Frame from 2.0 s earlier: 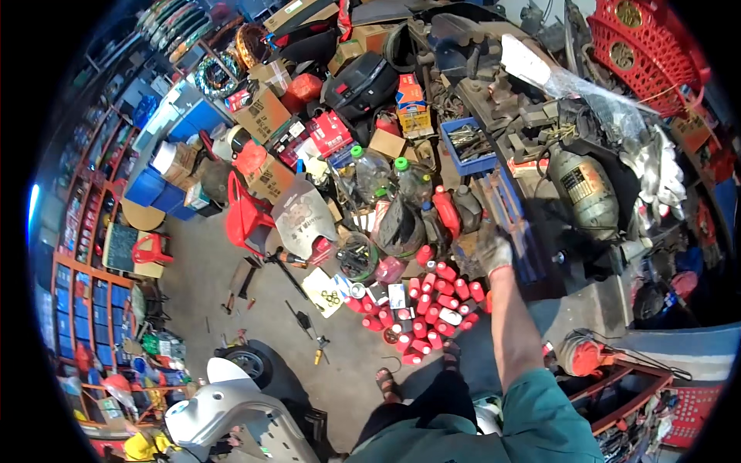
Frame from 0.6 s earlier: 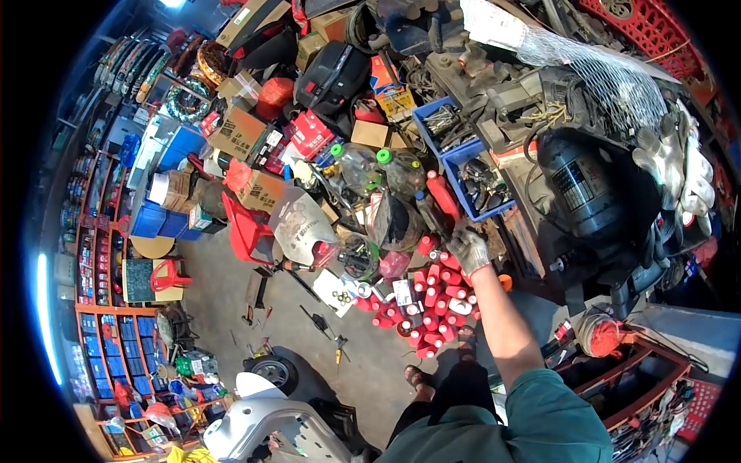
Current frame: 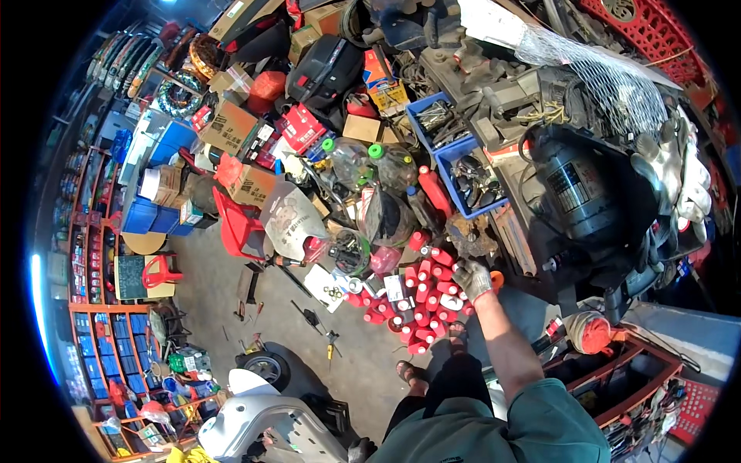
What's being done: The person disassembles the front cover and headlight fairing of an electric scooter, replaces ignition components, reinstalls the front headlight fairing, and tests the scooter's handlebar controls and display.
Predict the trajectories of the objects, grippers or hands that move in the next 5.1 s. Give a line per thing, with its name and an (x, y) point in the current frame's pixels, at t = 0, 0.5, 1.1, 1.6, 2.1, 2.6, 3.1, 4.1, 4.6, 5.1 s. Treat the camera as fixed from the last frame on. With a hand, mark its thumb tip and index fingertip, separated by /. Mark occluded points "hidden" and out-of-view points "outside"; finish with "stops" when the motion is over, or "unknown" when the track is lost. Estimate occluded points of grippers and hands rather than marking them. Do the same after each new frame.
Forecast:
bunch of keys with black remote fob: (475, 192) (475, 192) (475, 192) (475, 192) (474, 182) (424, 246) (301, 395) (286, 440) (284, 442) outside
left hand: (366, 433)/(373, 435) (367, 433)/(373, 434) (369, 435)/(376, 436) (378, 443)/(381, 443) (381, 443)/(385, 443) (366, 423)/(370, 422) (311, 411)/(323, 396) (280, 440)/(281, 434) (277, 449)/(279, 445) outside
right hand: (471, 260)/(466, 260) (471, 260)/(465, 261) (476, 214)/(478, 206) (474, 205)/(485, 190) (478, 187)/(483, 175) (436, 225)/(428, 224) (304, 369)/(302, 376) (288, 419)/(287, 421) (290, 420)/(290, 422) (290, 443)/(285, 436)

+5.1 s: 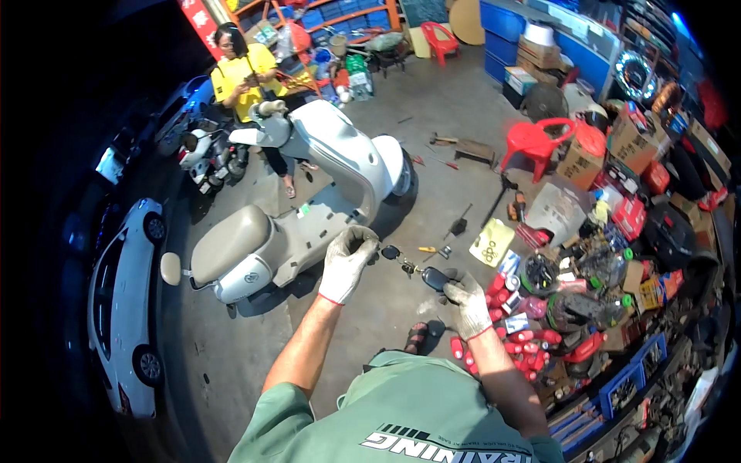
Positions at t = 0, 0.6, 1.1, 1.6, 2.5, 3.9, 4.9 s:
bunch of keys with black remote fob: (415, 269) (248, 204) (193, 204) (187, 205) hidden hidden hidden
left hand: (373, 241)/(374, 240) (210, 171)/(209, 170) (162, 175)/(161, 176) (156, 180)/(154, 179) (183, 139)/(182, 141) (346, 356)/(348, 359) (323, 249)/(326, 249)
right hand: (447, 286)/(448, 275) (461, 304)/(458, 297) (474, 305)/(466, 319) (470, 305)/(466, 322) (446, 304)/(443, 303) (465, 333)/(463, 330) (417, 240)/(415, 237)

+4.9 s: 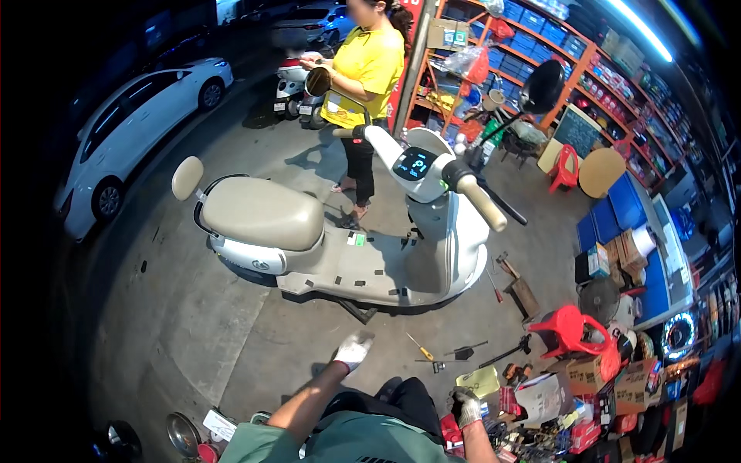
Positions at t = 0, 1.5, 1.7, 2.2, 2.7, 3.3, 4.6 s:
left hand: (372, 341)/(371, 337) (444, 192)/(454, 199) (437, 194)/(449, 201) (439, 178)/(457, 183) (435, 188)/(451, 196) (429, 181)/(450, 191) (354, 169)/(364, 171)
right hand: (456, 394)/(455, 388) (496, 204)/(491, 196) (499, 206)/(494, 200) (494, 207)/(492, 195) (499, 209)/(495, 198) (498, 206)/(495, 198) (489, 207)/(488, 201)

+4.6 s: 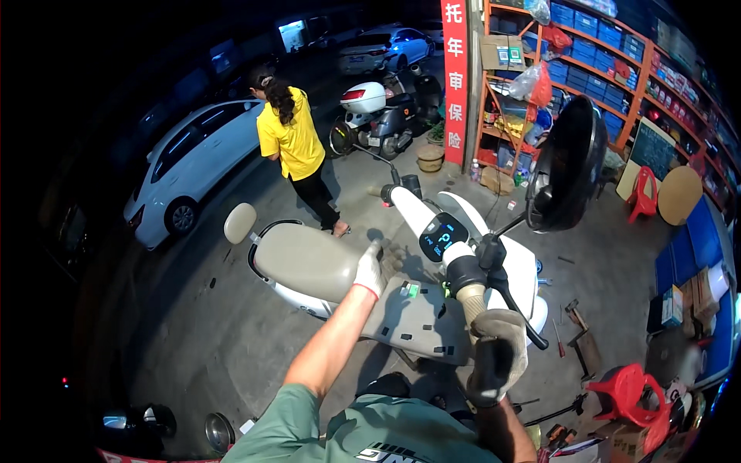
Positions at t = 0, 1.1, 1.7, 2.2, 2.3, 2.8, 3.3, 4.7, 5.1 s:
left hand: (371, 242)/(385, 242) (383, 211)/(394, 208) (383, 204)/(396, 201) (380, 202)/(393, 199) (384, 202)/(396, 199) (380, 202)/(393, 198) (375, 199)/(391, 197) (355, 202)/(358, 204) (366, 203)/(373, 209)
right hand: (479, 333)/(478, 326) (494, 343)/(509, 321) (498, 344)/(510, 327) (502, 340)/(509, 327) (507, 343)/(508, 328) (498, 339)/(499, 333) (483, 338)/(481, 328) (523, 333)/(524, 329) (521, 294)/(520, 290)

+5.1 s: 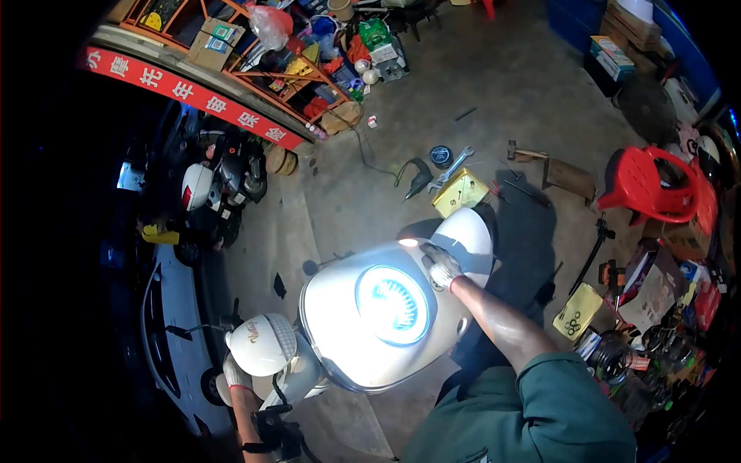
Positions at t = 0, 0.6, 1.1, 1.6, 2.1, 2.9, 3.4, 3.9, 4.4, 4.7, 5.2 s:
left hand: (234, 345)/(244, 337) (237, 362)/(248, 359) (242, 367)/(252, 362) (243, 365)/(251, 360) (242, 363)/(250, 358) (244, 362)/(250, 356) (242, 346)/(244, 340) (252, 346)/(255, 339) (271, 378)/(272, 364) (305, 408)/(331, 396) (282, 433)/(297, 428)
right hand: (426, 257)/(425, 247) (419, 246)/(415, 242) (422, 251)/(416, 244) (421, 251)/(417, 242) (423, 253)/(419, 243) (427, 254)/(424, 242) (432, 252)/(427, 242) (447, 248)/(443, 236) (452, 286)/(450, 272) (498, 329)/(495, 329) (503, 374)/(505, 368)

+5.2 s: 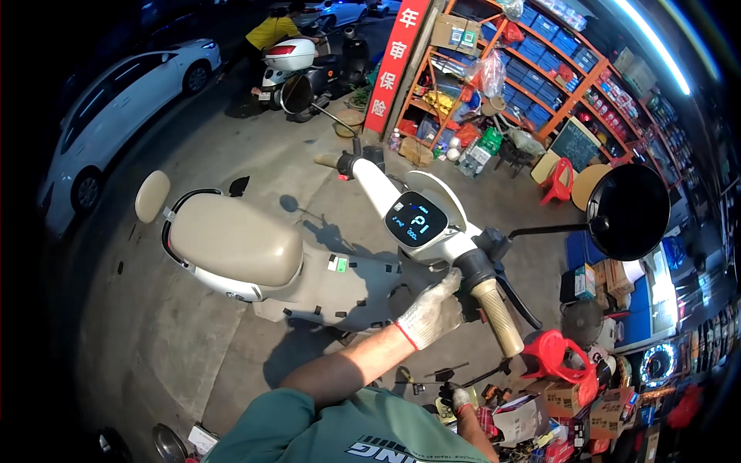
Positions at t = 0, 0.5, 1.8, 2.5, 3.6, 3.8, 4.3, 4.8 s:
left hand: (454, 266)/(481, 270) (457, 278)/(470, 277) (337, 173)/(354, 175) (352, 245)/(364, 247) (393, 340)/(392, 333) (404, 325)/(400, 320) (422, 318)/(415, 309) (427, 316)/(412, 297)
right hand: (449, 382)/(444, 382) (433, 394)/(427, 395) (393, 397)/(390, 396) (395, 400)/(393, 399) (405, 439)/(403, 439) (418, 418)/(414, 417) (476, 339)/(469, 339) (483, 253)/(475, 247)

